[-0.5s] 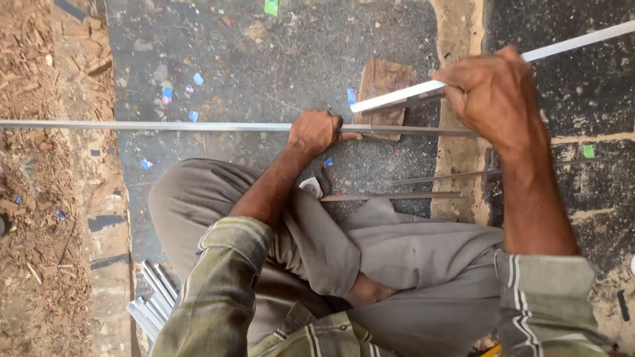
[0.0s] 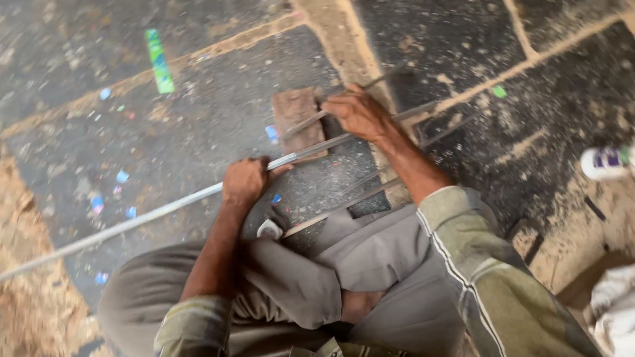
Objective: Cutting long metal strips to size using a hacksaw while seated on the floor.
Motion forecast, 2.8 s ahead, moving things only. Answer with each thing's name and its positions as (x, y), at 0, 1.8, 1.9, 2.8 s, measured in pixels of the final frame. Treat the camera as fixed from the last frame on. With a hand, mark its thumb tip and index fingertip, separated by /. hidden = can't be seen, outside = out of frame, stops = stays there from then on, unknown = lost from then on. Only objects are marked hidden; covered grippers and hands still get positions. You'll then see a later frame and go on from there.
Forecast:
long silver metal strip: (218, 187) (192, 195) (189, 193) (199, 205)
short silver metal strip: (345, 102) (509, 190) stops
left hand: (289, 169)/(263, 173) (279, 159)/(252, 168) (280, 159)/(252, 171) (281, 162)/(264, 182)

